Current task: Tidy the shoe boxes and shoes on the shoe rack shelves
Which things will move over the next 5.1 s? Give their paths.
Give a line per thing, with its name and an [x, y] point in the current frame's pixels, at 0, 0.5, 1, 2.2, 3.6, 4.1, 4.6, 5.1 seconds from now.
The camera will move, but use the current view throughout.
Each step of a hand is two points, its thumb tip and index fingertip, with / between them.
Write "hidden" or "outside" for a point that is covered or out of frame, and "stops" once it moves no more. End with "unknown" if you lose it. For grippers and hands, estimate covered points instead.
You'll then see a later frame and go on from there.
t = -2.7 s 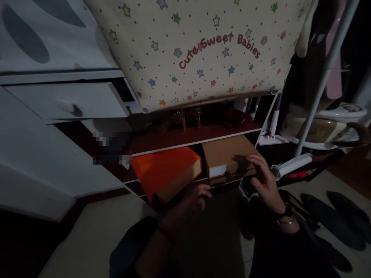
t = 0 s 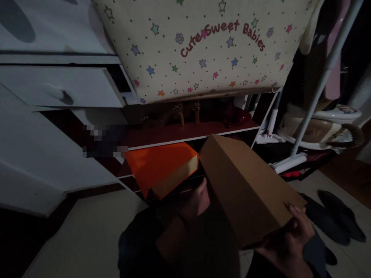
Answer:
brown cardboard shoe box: [250, 189] [261, 184] [252, 184] [231, 161] [227, 149] stops
left hand: [204, 178]/[215, 174] [214, 183]/[213, 173] [217, 188]/[213, 172] [220, 191]/[202, 166] [216, 166]/[205, 153] [214, 162]/[202, 148] [214, 163]/[201, 150] [214, 180]/[203, 164]
right hand: [254, 232]/[285, 232] [290, 221]/[303, 204] [284, 210]/[272, 198] [248, 185]/[248, 181] [243, 161]/[248, 145] [239, 163]/[246, 144] unknown

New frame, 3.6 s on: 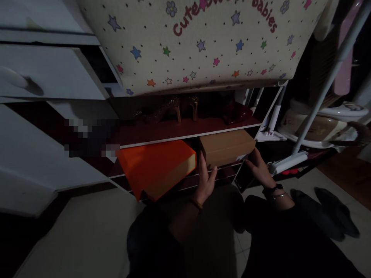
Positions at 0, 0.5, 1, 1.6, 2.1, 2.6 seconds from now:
left hand: [215, 166]/[203, 151] [213, 161]/[200, 147] [213, 163]/[199, 148] [213, 181]/[201, 163] [174, 194]/[175, 190] [150, 197]/[151, 191]

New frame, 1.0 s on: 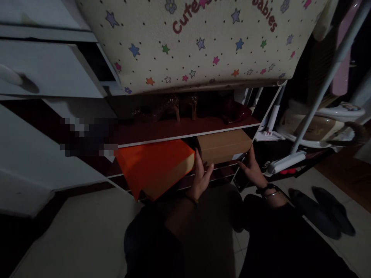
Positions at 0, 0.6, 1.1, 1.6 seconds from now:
left hand: [212, 162]/[199, 147] [212, 180]/[200, 162] [173, 194]/[174, 190] [149, 196]/[150, 190]

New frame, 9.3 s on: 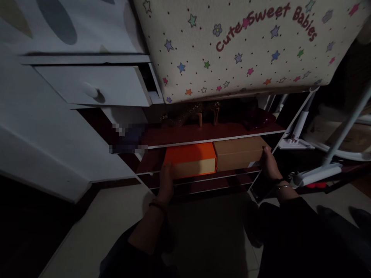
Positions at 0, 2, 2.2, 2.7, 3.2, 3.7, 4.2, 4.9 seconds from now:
brown cardboard shoe box: [239, 153] [249, 151] stops
glittery gold high heel: [192, 114] [171, 120] [173, 120] [173, 122] [175, 121] stops
glittery gold high heel: [215, 112] [215, 112] [215, 112] [212, 113] [204, 118] [194, 121] [196, 120] [197, 121]
left hand: [169, 160]/[173, 164] [184, 121]/[166, 112] [185, 123]/[170, 115] [185, 124]/[173, 116] [184, 125]/[174, 116] [184, 126]/[177, 115] stops
right hand: [265, 147]/[258, 144] [290, 149]/[281, 146] [276, 146]/[273, 141] [213, 114]/[215, 117] [196, 120]/[199, 119] [190, 130]/[198, 113] [189, 130]/[194, 112] [193, 133]/[197, 112]

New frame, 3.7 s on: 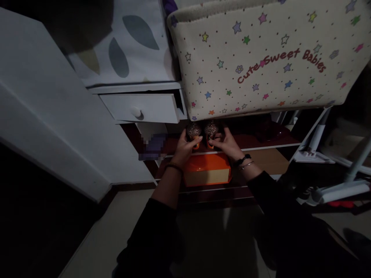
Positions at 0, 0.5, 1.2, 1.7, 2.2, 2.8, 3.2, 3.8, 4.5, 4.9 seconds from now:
dark red high heel: hidden hidden hidden hidden hidden [257, 126] [257, 127] [249, 126] [240, 130] [240, 129]
dark red high heel: [272, 131] [272, 131] [272, 131] [272, 131] [272, 131] [272, 131] [277, 132] [281, 131] [287, 130] [270, 128]
left hand: [203, 137]/[195, 127] [202, 138]/[195, 127] [202, 140]/[194, 126] [204, 140]/[194, 126] [202, 139]/[181, 126] [262, 129]/[245, 123] [270, 125]/[250, 120] [260, 122]/[247, 117] [250, 130]/[239, 127] [251, 131]/[238, 124]
right hand: [207, 142]/[214, 125] [206, 141]/[211, 124] [210, 143]/[213, 124] [210, 143]/[212, 130] [228, 150]/[234, 127] [294, 133]/[298, 132] [286, 133]/[291, 127] unknown

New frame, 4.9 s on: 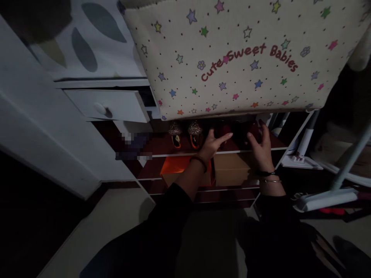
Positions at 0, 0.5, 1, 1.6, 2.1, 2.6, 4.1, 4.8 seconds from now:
dark red high heel: [254, 132] [249, 130] [241, 131] stops
left hand: [233, 135]/[223, 127] [231, 133]/[221, 124] [230, 131]/[222, 124] [231, 131]/[224, 132] [231, 133]/[224, 132] [234, 139]/[224, 130] [185, 236]/[189, 220] [217, 199]/[211, 203]
right hand: [248, 134]/[258, 121] [242, 128]/[246, 122] [237, 128]/[239, 120] [236, 130]/[239, 120] [235, 130]/[239, 121] [241, 139]/[248, 130] [247, 233]/[238, 191] [219, 191]/[212, 179]

